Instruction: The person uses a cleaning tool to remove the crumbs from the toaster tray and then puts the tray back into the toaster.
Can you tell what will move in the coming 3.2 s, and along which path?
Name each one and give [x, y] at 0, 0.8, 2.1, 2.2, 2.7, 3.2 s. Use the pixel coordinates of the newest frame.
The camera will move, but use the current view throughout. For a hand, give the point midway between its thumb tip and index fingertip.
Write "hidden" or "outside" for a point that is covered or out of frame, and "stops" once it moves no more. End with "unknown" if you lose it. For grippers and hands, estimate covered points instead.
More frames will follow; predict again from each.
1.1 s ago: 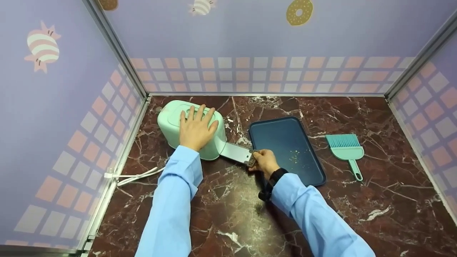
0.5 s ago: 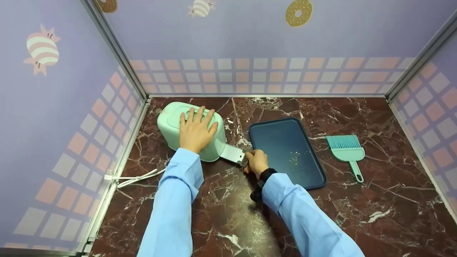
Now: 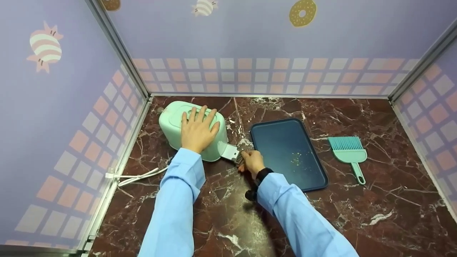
right hand: [239, 152] [227, 151] [224, 153] [224, 153] [233, 145] [225, 149]

